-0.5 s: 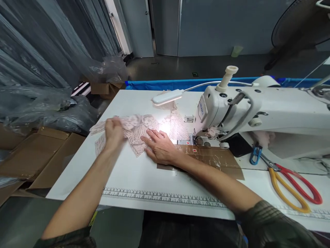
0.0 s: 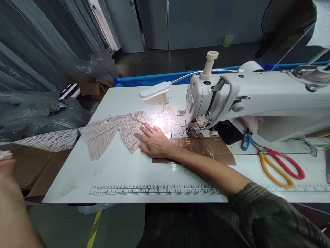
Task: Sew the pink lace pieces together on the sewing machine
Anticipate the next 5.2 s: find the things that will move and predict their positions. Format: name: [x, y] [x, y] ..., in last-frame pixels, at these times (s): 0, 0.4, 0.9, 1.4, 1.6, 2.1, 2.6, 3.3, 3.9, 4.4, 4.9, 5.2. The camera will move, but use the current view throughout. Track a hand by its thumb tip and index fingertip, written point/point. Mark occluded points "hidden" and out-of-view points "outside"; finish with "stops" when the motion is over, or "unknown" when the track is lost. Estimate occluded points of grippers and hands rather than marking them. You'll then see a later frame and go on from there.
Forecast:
pink lace piece: [132, 144] [152, 161] [186, 191] [181, 156] [181, 155] [184, 155] [185, 154] [175, 162] [172, 159] [172, 158] [174, 155] [176, 154]
pink lace piece: [168, 114] [168, 114] [168, 114] [168, 114] [168, 114] [168, 114] [168, 114] [168, 114] [168, 114] [168, 114] [171, 107] [172, 102]
right hand: [138, 147]/[135, 135] [136, 164]/[135, 126] [180, 196]/[191, 195] [201, 144]/[207, 147] [202, 144]/[202, 146] [208, 149]/[204, 146] [210, 135]/[212, 136] [194, 145]/[186, 142] [184, 167]/[185, 169] [190, 156]/[182, 149] [200, 145]/[190, 140] [195, 147]/[186, 141]

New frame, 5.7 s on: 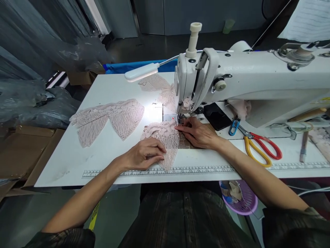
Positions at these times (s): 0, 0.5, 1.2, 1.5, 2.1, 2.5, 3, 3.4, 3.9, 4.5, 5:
pink lace piece: [162, 139] [164, 138] [164, 137] [164, 138] [165, 145] [165, 146] [166, 142] [167, 142] [167, 142] [167, 142] [167, 137]
left hand: [164, 159]/[164, 162] [163, 159]/[163, 162] [166, 160]/[167, 161] [167, 161]/[167, 161] [176, 136]/[177, 130] [175, 136]/[177, 129] [174, 132]/[176, 124] [174, 132]/[178, 124] [175, 131]/[177, 122] [176, 134]/[178, 130] [176, 136]/[178, 127]
right hand: [185, 134]/[175, 129] [185, 135]/[176, 131] [187, 136]/[176, 135] [187, 143]/[176, 141] [187, 143]/[176, 141] [186, 143]/[177, 140] [184, 140]/[177, 137] [184, 139]/[177, 136] [185, 139]/[177, 136] [185, 139]/[177, 136] [184, 136]/[178, 130]

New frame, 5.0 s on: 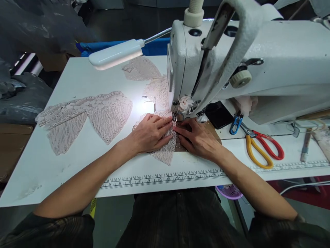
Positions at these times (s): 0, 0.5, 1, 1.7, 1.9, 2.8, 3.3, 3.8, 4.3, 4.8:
pink lace piece: [161, 139] [163, 134] [162, 129] [157, 125] [157, 125] [158, 124] [157, 124] [158, 124] [157, 122] [156, 120]
left hand: [171, 138]/[173, 127] [173, 131]/[173, 120] [172, 127]/[172, 117] [168, 147]/[166, 149] [168, 145]/[166, 147] [171, 150]/[174, 142] [171, 149]/[173, 150] [169, 150]/[171, 151] [166, 154]/[172, 152] [166, 151]/[172, 144]
right hand: [180, 138]/[174, 130] [179, 137]/[174, 128] [188, 129]/[182, 123] [191, 125]/[183, 126] [190, 127]/[182, 126] [189, 128]/[181, 127] [185, 132]/[174, 126] [184, 137]/[173, 134] [183, 137]/[173, 132] [182, 135]/[174, 127]

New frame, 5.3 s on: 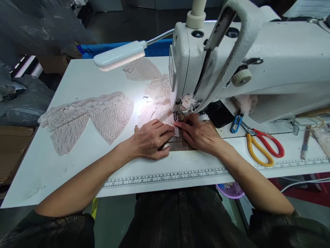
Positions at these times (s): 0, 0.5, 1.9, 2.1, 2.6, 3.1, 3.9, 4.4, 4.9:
pink lace piece: [157, 117] [158, 116] [156, 113] [156, 112] [157, 111] [152, 110] [153, 115] stops
left hand: [169, 145]/[175, 136] [171, 142]/[176, 129] [173, 138]/[174, 121] [173, 139]/[173, 122] [172, 134]/[172, 116] [166, 118]/[168, 118] [158, 104]/[151, 110] [157, 110]/[148, 111] [166, 123]/[168, 119]

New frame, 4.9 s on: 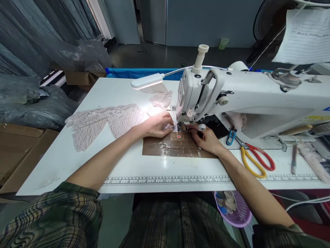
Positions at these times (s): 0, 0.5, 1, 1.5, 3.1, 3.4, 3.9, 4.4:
pink lace piece: [160, 124] [159, 121] [158, 120] [158, 119] hidden [160, 116] stops
left hand: [172, 131]/[173, 129] [170, 122]/[165, 124] [167, 120]/[170, 120] [172, 125]/[172, 127] unknown
right hand: [193, 134]/[189, 135] [193, 134]/[188, 135] [193, 135]/[186, 133] [193, 135]/[187, 134] [187, 143]/[178, 137] stops

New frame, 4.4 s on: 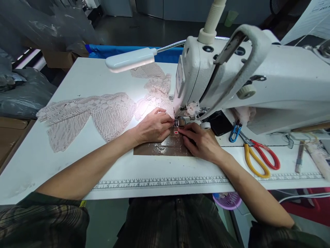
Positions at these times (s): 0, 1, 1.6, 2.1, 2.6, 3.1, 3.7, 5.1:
pink lace piece: [154, 110] [153, 109] [154, 111] [152, 118] [151, 126] [151, 125] [150, 127] [146, 120]
blue thread snips: [235, 132] [235, 132] [235, 132] [235, 132] [235, 134] [244, 132] [170, 126] [181, 127]
right hand: [184, 139]/[177, 131] [189, 126]/[186, 127] [193, 127]/[189, 127] [201, 139]/[195, 131] [236, 141]/[235, 128] [244, 136]/[240, 135] [172, 126]/[177, 133] [181, 127]/[181, 135]

